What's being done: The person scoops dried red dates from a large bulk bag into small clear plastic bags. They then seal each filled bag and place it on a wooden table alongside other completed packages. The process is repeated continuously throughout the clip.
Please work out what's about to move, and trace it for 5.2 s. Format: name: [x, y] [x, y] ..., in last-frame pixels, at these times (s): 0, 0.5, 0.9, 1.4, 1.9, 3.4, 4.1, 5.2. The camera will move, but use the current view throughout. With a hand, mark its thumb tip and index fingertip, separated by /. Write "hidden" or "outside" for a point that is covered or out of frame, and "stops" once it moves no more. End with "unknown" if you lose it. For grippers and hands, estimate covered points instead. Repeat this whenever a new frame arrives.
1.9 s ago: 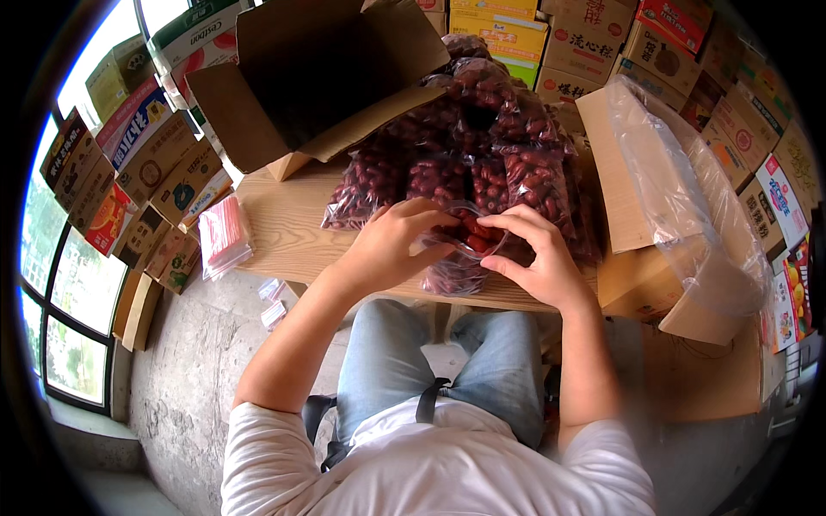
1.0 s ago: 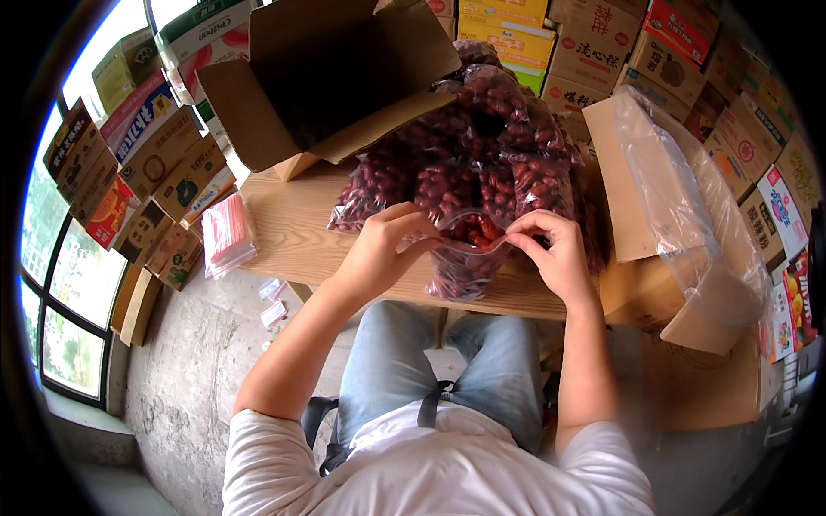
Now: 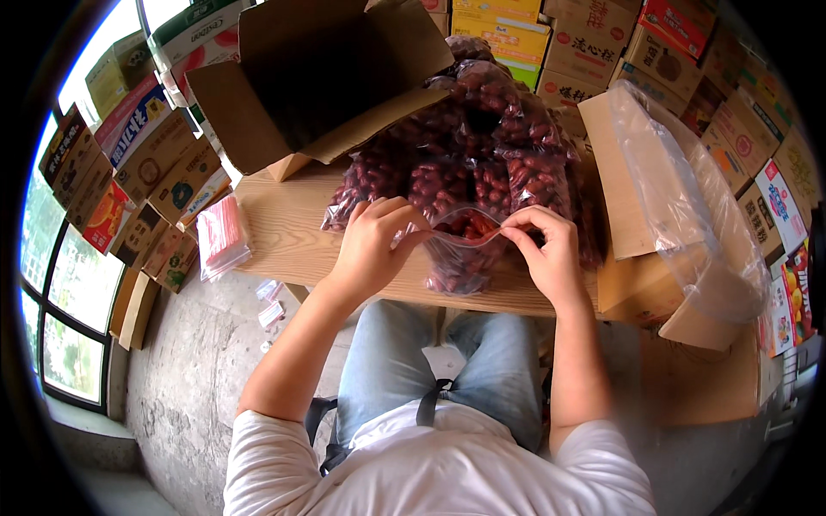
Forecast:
left hand: [420, 235]/[420, 228] [435, 241]/[437, 232] [451, 253]/[454, 224] [459, 264]/[460, 226] [456, 268]/[466, 233] [451, 302]/[470, 246] [446, 309]/[465, 248] [449, 296]/[465, 245]
right hand: [509, 229]/[512, 224] [509, 231]/[512, 226] [495, 245]/[499, 222] [486, 251]/[487, 228] [483, 264]/[488, 225] [475, 278]/[475, 243] stops

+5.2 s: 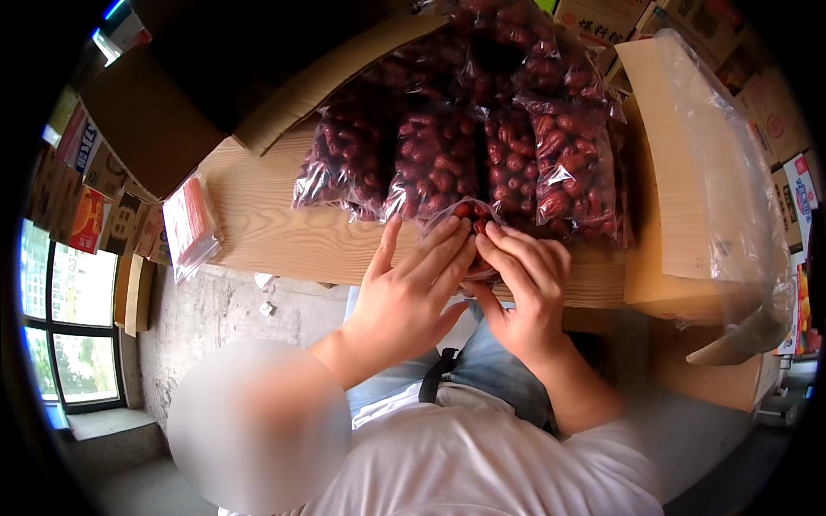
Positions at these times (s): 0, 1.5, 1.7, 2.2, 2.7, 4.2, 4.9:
clear zip bag of red dates: [471, 239] [474, 260] [476, 266] [475, 260] [468, 246] [388, 266] [401, 269]
left hand: [453, 301]/[474, 241] [413, 222]/[410, 217] [420, 225]/[414, 224] [416, 222]/[415, 220] [465, 300]/[451, 227] [428, 356]/[388, 271] [445, 360]/[407, 278]
right hand: [481, 276]/[484, 238] [547, 233]/[552, 231] [557, 231]/[562, 230] [548, 235]/[551, 231] [533, 240]/[536, 234] [465, 330]/[487, 302] [482, 324]/[489, 306]

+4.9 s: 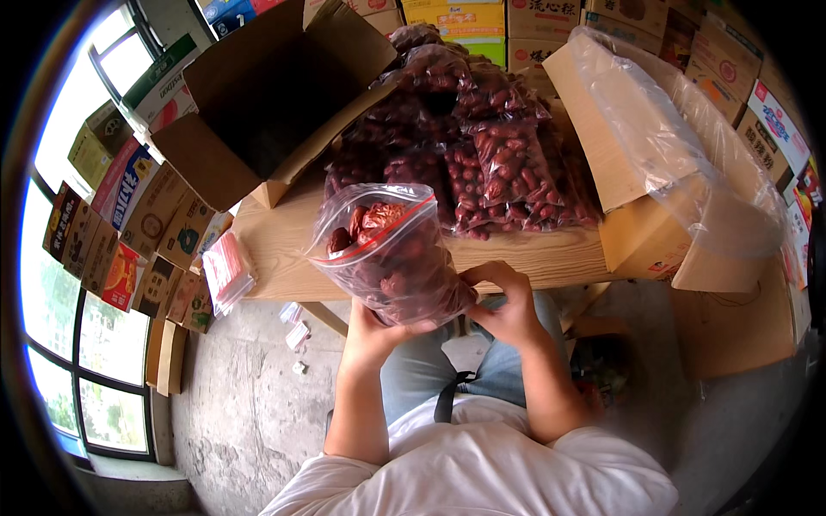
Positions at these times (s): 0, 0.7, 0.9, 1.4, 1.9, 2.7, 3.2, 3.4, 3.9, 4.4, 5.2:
clear zip bag of red dates: [390, 258] [390, 253] [386, 250] [465, 246] [497, 233] [499, 241] [498, 237] [497, 234] [504, 231] [503, 232] [509, 232]
left hand: [432, 323]/[396, 266] [433, 320]/[405, 269] [429, 316]/[400, 264] [469, 338]/[434, 248] [453, 313]/[439, 291] [457, 322]/[445, 293] [441, 300]/[436, 284] [431, 294]/[443, 282] [438, 295]/[429, 271] [451, 309]/[432, 283] [441, 310]/[439, 294]
right hand: [467, 302]/[466, 281] [465, 302]/[469, 287] [453, 316]/[465, 259] [458, 318]/[471, 236] [483, 298]/[499, 224] [486, 313]/[501, 238] [479, 305]/[504, 232] [480, 304]/[503, 226] [493, 294]/[518, 219] [488, 298]/[505, 230] [492, 299]/[511, 228]

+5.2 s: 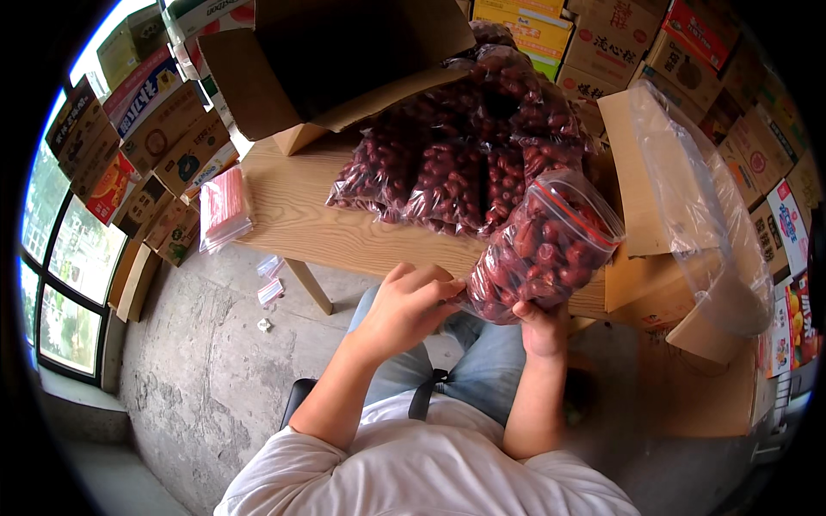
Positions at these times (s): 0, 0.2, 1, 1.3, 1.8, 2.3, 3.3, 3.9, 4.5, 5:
clear zip bag of red dates: [542, 249] [534, 253] [522, 257] [520, 256] [541, 252] [540, 251] [535, 251] [514, 248] [499, 239] [487, 234]
left hand: [453, 306]/[459, 290] [455, 304]/[450, 299] [450, 302]/[439, 278] [450, 301]/[442, 279] [448, 298]/[444, 278] [440, 283]/[440, 275] [463, 311]/[453, 282] [486, 321]/[470, 246] [475, 309]/[462, 251] [463, 281]/[460, 228]
right hand: [511, 309]/[540, 245] [503, 314]/[528, 252] [487, 320]/[517, 259] [486, 319]/[514, 261] [517, 315]/[538, 253] [514, 308]/[540, 248] [506, 308]/[534, 242] [482, 304]/[511, 243] [471, 295]/[501, 227] [469, 288]/[491, 221]

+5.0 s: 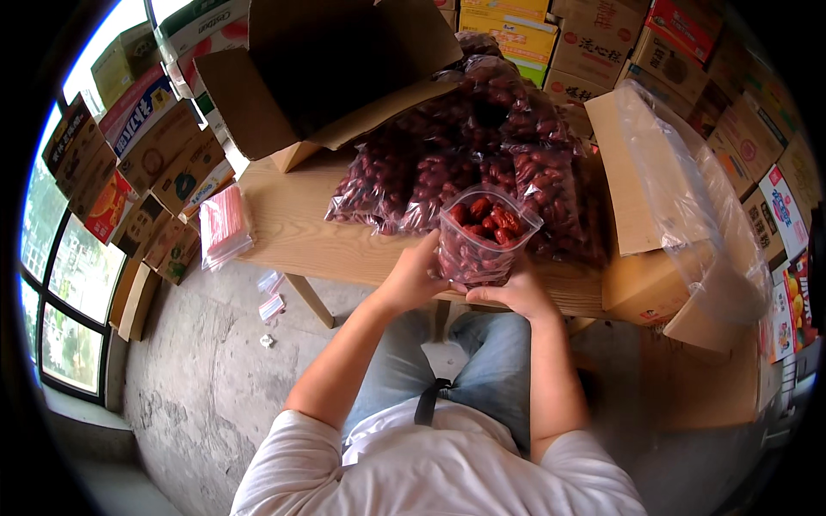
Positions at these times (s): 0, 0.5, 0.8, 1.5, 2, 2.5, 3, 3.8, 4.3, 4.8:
left hand: [462, 288]/[456, 237] [471, 299]/[451, 226] [465, 292]/[451, 239] [454, 296]/[445, 268] [457, 297]/[450, 253] [472, 283]/[466, 245] [480, 288]/[470, 222] [479, 280]/[474, 207] [478, 256]/[474, 192] [482, 248]/[478, 191]
right hand: [467, 295]/[486, 228] [468, 291]/[495, 230] [470, 290]/[494, 230] [473, 285]/[495, 235] [476, 282]/[497, 238] [480, 289]/[504, 228] [480, 280]/[498, 231] [478, 271]/[497, 218] [482, 266]/[500, 219] [529, 230]/[535, 220]

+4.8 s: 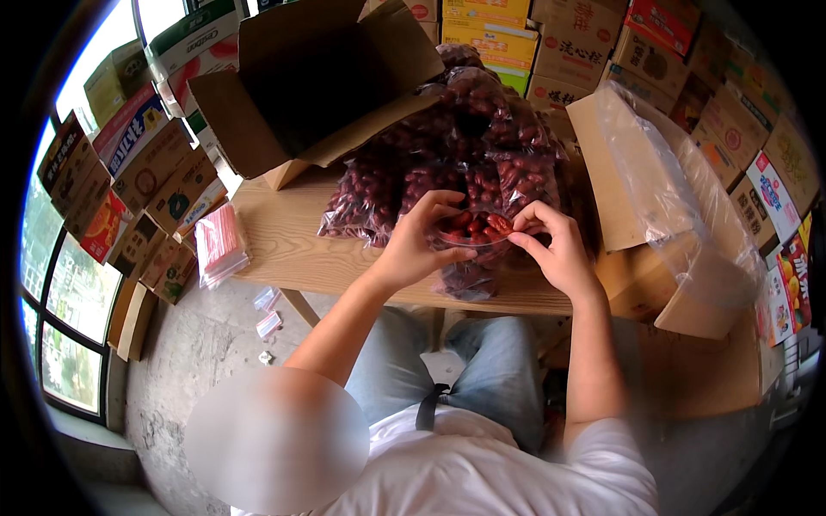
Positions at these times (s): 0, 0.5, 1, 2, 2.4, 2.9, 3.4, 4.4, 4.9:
clear zip bag of red dates: [474, 253] [471, 253] [469, 253] [502, 230] [509, 234] [505, 245] [513, 247] [508, 251] [509, 256]
left hand: [470, 255]/[464, 200] [424, 223]/[427, 218] [427, 230]/[428, 224] [449, 297]/[447, 275] [452, 307]/[445, 277] [463, 316]/[449, 284] [459, 324]/[450, 295] [474, 325]/[453, 290] [455, 323]/[448, 302]
right hand: [515, 234]/[520, 225] [518, 226]/[523, 224] [516, 232]/[524, 221] [493, 245]/[520, 197] [504, 250]/[534, 203] unknown

